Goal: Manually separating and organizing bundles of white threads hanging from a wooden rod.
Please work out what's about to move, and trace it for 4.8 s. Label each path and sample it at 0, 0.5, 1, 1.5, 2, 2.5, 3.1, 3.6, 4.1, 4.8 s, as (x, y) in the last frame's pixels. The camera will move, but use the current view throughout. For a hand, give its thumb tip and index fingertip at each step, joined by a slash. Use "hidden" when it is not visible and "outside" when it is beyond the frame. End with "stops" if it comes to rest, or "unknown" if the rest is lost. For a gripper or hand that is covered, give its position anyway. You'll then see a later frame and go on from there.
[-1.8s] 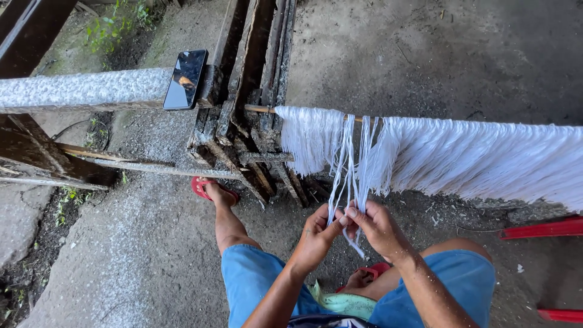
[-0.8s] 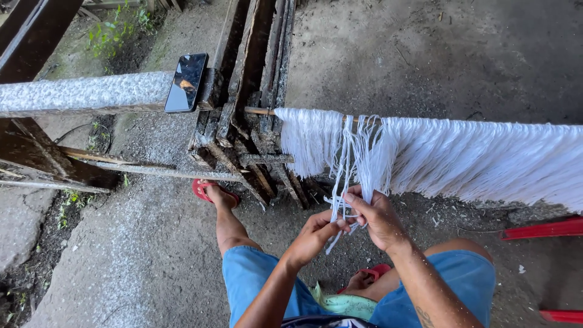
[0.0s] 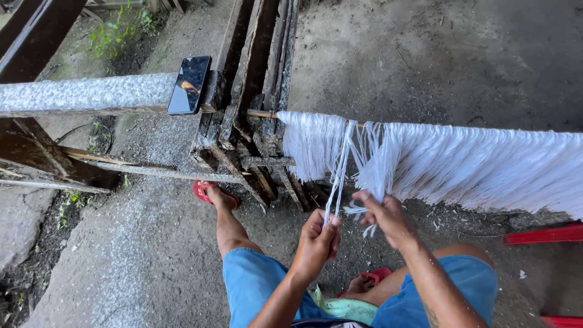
bundle of white threads: (370, 168) (363, 165) (368, 168) (365, 167) (366, 162) (367, 164) (376, 164) (379, 164) (404, 165) (354, 150)
left hand: (338, 219)/(334, 226) (338, 210)/(339, 215) (331, 212)/(331, 215) (334, 213)/(333, 215) (336, 212)/(335, 219) (341, 201)/(337, 209) (323, 190)/(324, 196) (348, 229)/(349, 238) (325, 211)/(326, 218) (328, 122)/(334, 114)
right hand: (364, 196)/(353, 197) (343, 205)/(343, 209) (360, 197)/(344, 184) (347, 195)/(331, 192) (360, 187)/(360, 187) (347, 191)/(343, 191) (374, 191)/(366, 197) (373, 193)/(367, 200) (420, 217)/(421, 216) (369, 129)/(367, 126)

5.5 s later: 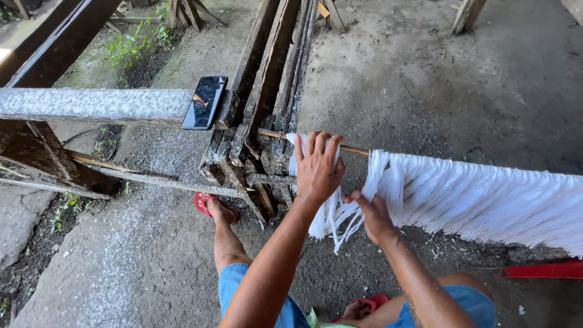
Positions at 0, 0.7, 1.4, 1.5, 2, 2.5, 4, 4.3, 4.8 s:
bundle of white threads: (369, 190) (373, 175) (371, 186) (371, 190) (373, 200) (367, 197) (364, 199) (358, 191) (365, 187)
left hand: (338, 162)/(340, 139) (366, 160)/(363, 152) (341, 166)/(333, 142) (342, 163)/(336, 140) (336, 194)/(351, 183) (351, 204)/(350, 201) (359, 198)/(352, 202) (344, 194)/(343, 196) (327, 186)/(331, 185)
right hand: (353, 191)/(350, 200) (358, 162)/(356, 160) (361, 189)/(352, 198) (357, 204)/(351, 217) (371, 220)/(364, 238) (361, 225)/(355, 246) (373, 194)/(371, 201) (367, 188)/(367, 196) (371, 197)/(364, 209)

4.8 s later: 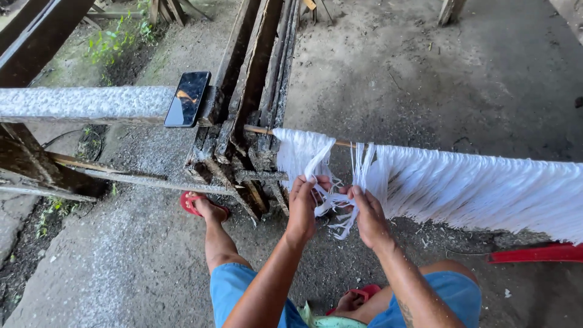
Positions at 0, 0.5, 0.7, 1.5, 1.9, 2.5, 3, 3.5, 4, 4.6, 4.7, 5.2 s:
bundle of white threads: (351, 178) (350, 176) (349, 174) (356, 185) (358, 184) (355, 184) (359, 182) (359, 187) (353, 187) (351, 190) (348, 189) (352, 182)
left hand: (313, 178)/(318, 177) (333, 201)/(344, 210) (332, 197)/(346, 207) (360, 208)/(357, 209) (344, 201)/(345, 197) (352, 202)/(350, 204) (335, 202)/(336, 213) (367, 221)/(363, 219) (361, 219)/(356, 222) (348, 218)/(345, 222) (349, 222)/(345, 228) (345, 209)/(343, 216)
right hand: (357, 187)/(350, 200) (342, 186)/(349, 201) (342, 180)/(353, 191) (368, 207)/(358, 213) (376, 205)/(376, 206) (366, 204)/(364, 209) (383, 211)/(376, 223) (354, 254)/(350, 274) (352, 258)/(351, 249) (382, 212)/(379, 213) (381, 212)/(379, 212) (353, 206)/(356, 206)

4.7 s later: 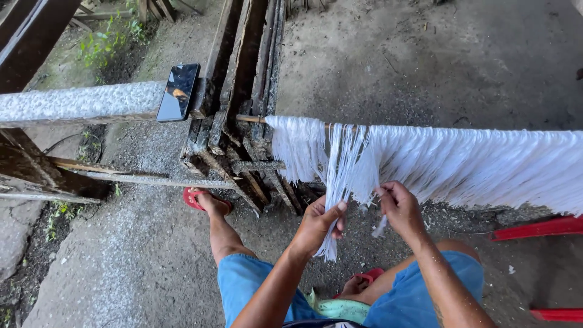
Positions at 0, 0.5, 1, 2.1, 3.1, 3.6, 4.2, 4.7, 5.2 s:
bundle of white threads: (344, 171) (348, 164) (359, 167) (355, 164) (351, 164) (351, 165) (355, 166) (351, 168) (349, 168)
left hand: (346, 203)/(343, 210) (342, 190)/(340, 198) (336, 188)/(340, 193) (352, 185)/(352, 193) (353, 196)/(352, 202) (332, 195)/(333, 199) (357, 196)/(355, 200) (355, 200)/(352, 203) (348, 202)/(347, 203)
right hand: (379, 192)/(377, 192) (350, 187)/(353, 187) (375, 182)/(378, 181) (368, 196)/(367, 195) (363, 182)/(357, 187) (380, 189)/(378, 189) (361, 206)/(364, 209) (358, 198)/(356, 199) (354, 195)/(354, 197)

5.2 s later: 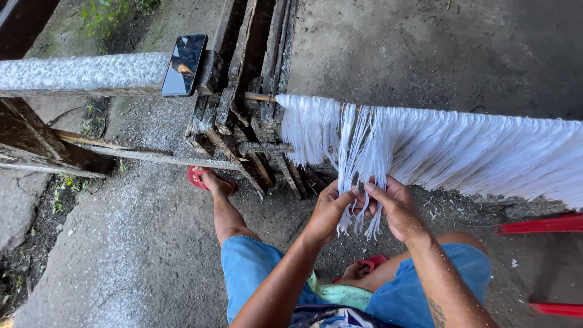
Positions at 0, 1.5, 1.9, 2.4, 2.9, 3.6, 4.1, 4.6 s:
left hand: (360, 190)/(358, 192) (343, 190)/(343, 198) (340, 180)/(342, 197) (334, 182)/(334, 184) (357, 193)/(352, 189) (326, 180)/(327, 185) (347, 199)/(348, 204) (346, 196)/(343, 203)
right hand: (366, 184)/(366, 185) (346, 175)/(347, 174) (344, 177)/(347, 176) (363, 178)/(363, 182) (361, 181)/(362, 184) (372, 177)/(368, 181) (360, 192)/(361, 193) (353, 193)/(355, 193)

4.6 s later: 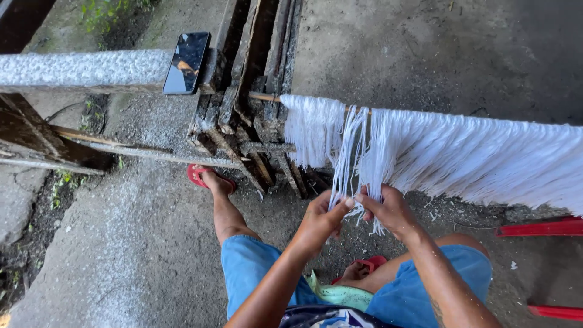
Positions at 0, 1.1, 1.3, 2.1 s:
left hand: (351, 199)/(348, 206) (354, 193)/(351, 195) (337, 189)/(338, 189) (366, 182)/(362, 185)
right hand: (357, 195)/(360, 196) (355, 185)/(357, 189) (366, 186)/(369, 189) (364, 177)/(365, 177)

